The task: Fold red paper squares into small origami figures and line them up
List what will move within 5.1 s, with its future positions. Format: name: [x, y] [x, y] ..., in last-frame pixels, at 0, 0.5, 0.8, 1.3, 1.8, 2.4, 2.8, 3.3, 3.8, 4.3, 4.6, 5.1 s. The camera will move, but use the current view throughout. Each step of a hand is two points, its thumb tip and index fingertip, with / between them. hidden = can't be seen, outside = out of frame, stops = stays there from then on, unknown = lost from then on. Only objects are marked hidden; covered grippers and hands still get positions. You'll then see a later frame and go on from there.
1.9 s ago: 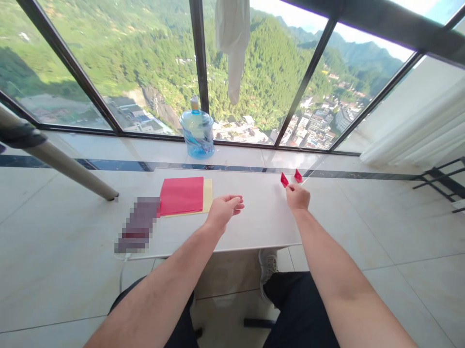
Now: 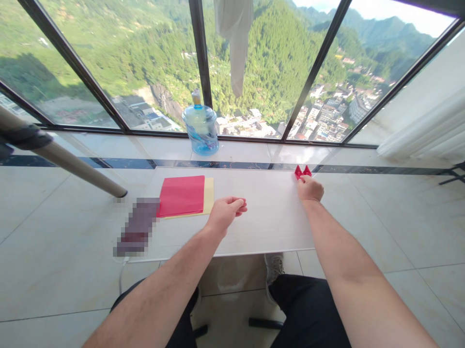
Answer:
red paper sheet: [182, 195] [182, 195] [182, 195] [180, 195] [183, 192] [238, 197] [244, 198] [237, 190] [241, 187] [247, 187] [243, 191] [243, 193]
left hand: [245, 200]/[246, 203] [227, 203]/[227, 209] [191, 200]/[195, 202] [197, 203]/[196, 203] [184, 183]/[183, 180] [225, 192]/[224, 189] [234, 194]/[231, 191] [222, 197]/[222, 193] [222, 197]/[224, 193] [226, 189]/[222, 185] [224, 189]/[220, 192] [223, 187]/[219, 197]
right hand: [301, 180]/[299, 179] [234, 201]/[235, 204] [202, 208]/[197, 204] [196, 211]/[199, 210] [207, 191]/[205, 193] [256, 197]/[258, 190] [258, 195]/[257, 196] [257, 204]/[260, 179] [253, 203]/[256, 190] [257, 194]/[258, 190] stops

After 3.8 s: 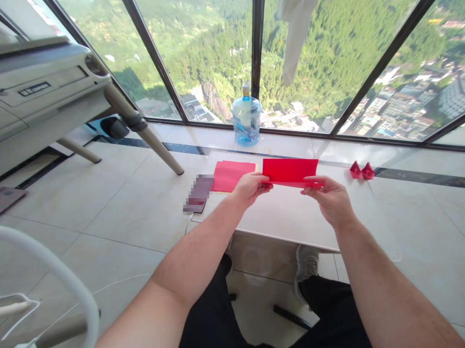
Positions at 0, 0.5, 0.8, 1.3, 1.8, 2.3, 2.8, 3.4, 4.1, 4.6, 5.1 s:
red paper sheet: [289, 172] [296, 173] [291, 177] [291, 179] [291, 180] [292, 179] [290, 179] [301, 213] [289, 205] [297, 199] [291, 201]
left hand: [270, 179]/[272, 176] [279, 170]/[272, 168] [276, 170]/[270, 174] [274, 169]/[268, 178] [274, 168]/[267, 179] [274, 168]/[267, 178] [275, 169]/[267, 179] [295, 191]/[285, 194] [294, 182]/[285, 185] [279, 165]/[276, 173] [290, 177]/[284, 180]
right hand: [304, 188]/[306, 177] [307, 180]/[308, 177] [305, 181]/[305, 179] [305, 180]/[305, 179] [305, 181]/[306, 179] [306, 180]/[306, 179] [311, 177]/[314, 171] [292, 191]/[294, 196] [295, 182]/[299, 188] [307, 178]/[311, 184] [301, 179]/[304, 185]

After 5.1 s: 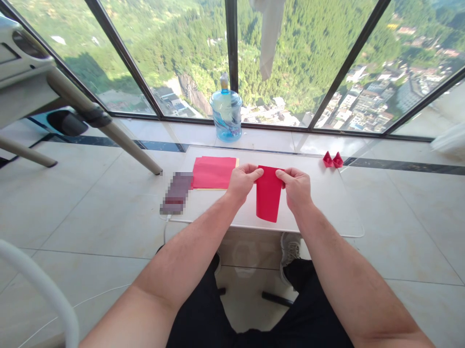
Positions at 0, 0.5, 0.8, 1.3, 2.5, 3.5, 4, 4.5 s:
red paper sheet: [269, 193] [270, 194] [271, 191] [271, 187] [280, 175] [267, 186] [263, 183] [273, 183]
left hand: [265, 169]/[261, 173] [269, 170]/[262, 178] [269, 172]/[264, 179] [271, 176]/[265, 182] [263, 184]/[262, 187] [264, 180]/[264, 184] [252, 175]/[255, 179] [241, 169]/[243, 172]
right hand: [276, 171]/[280, 177] [277, 171]/[281, 176] [279, 169]/[283, 174] [283, 167]/[287, 172] [298, 162]/[303, 168] [269, 182]/[269, 188] [277, 177]/[277, 174] [283, 176]/[285, 182]

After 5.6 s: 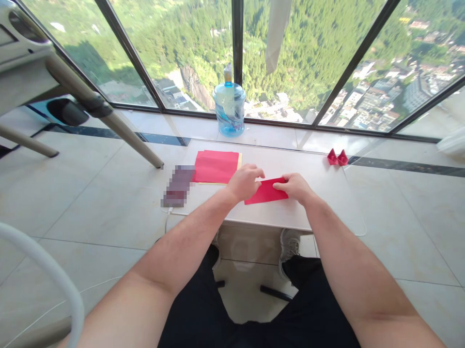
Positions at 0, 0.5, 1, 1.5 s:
right hand: [275, 186]/[276, 187] [273, 186]/[270, 185] [276, 191]/[266, 188] [275, 195]/[265, 191]

